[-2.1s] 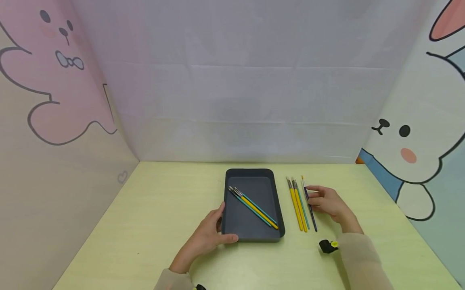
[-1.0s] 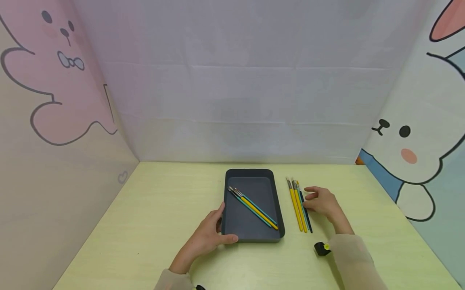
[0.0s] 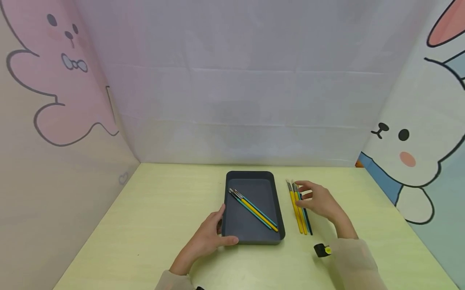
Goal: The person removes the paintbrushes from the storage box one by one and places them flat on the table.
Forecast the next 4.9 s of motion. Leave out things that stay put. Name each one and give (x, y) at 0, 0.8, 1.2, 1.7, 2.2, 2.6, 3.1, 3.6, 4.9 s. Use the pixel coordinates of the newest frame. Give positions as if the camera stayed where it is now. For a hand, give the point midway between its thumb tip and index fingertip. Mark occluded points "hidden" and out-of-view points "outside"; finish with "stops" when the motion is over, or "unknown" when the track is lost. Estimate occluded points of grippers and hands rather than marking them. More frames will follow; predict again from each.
thin teal paintbrush: (256, 208) (256, 208) (256, 208) (256, 208) (256, 205) (256, 204) (256, 197) (268, 187) (312, 197)
right hand: (293, 193) (257, 195) (250, 199) (250, 202) (251, 202) (250, 201) (252, 191) (264, 180) (310, 188)

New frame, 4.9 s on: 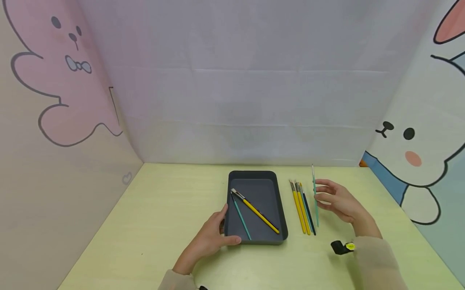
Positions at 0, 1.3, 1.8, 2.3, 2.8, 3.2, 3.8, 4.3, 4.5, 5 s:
thin teal paintbrush: (315, 197) (315, 208) (314, 209) (314, 209) (313, 211) stops
right hand: (313, 188) (312, 199) (311, 200) (311, 202) (309, 202) (303, 197) (276, 192) (260, 193) (257, 195) (254, 202)

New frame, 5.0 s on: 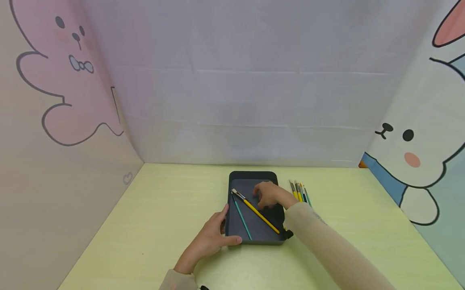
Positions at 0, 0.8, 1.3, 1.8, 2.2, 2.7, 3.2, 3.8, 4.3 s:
thin black paintbrush: (259, 211) (262, 207) (262, 205) (266, 195) (282, 192) (301, 193) (311, 199) (317, 203) (317, 207)
right hand: (254, 202) (256, 203) (255, 200) (260, 186) (276, 181) (296, 182) (308, 189) (314, 193) (314, 198)

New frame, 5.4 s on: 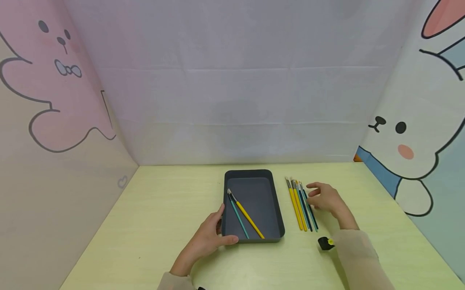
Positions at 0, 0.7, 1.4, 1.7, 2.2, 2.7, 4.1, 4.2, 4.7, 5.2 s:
yellow paintbrush: (246, 213) (246, 213) (246, 213) (246, 213) (246, 215) (247, 213) (277, 190) (283, 189) (307, 192) (316, 201)
right hand: (306, 194) (282, 189) (246, 195) (239, 203) (238, 208) (239, 207) (270, 179) (277, 179) (302, 181) (311, 189)

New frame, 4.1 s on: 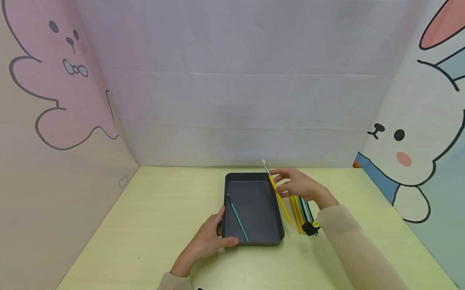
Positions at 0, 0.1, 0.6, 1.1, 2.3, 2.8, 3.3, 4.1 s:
yellow paintbrush: (278, 193) (283, 192) (307, 195) (315, 204) (313, 209) stops
right hand: (271, 182) (277, 181) (302, 184) (311, 193) (308, 199) (308, 198) (296, 186) (252, 186)

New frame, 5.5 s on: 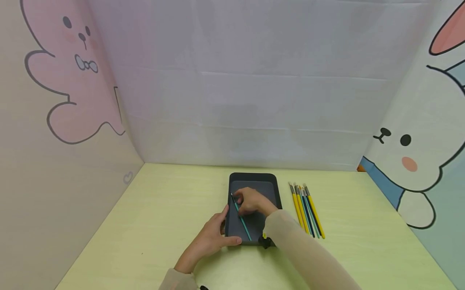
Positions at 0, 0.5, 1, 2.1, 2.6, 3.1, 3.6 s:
thin teal paintbrush: (241, 217) (245, 217) (247, 213) (288, 191) (313, 193) (323, 203) (321, 209)
right hand: (235, 206) (236, 205) (239, 203) (282, 179) (306, 181) (317, 191) (316, 197)

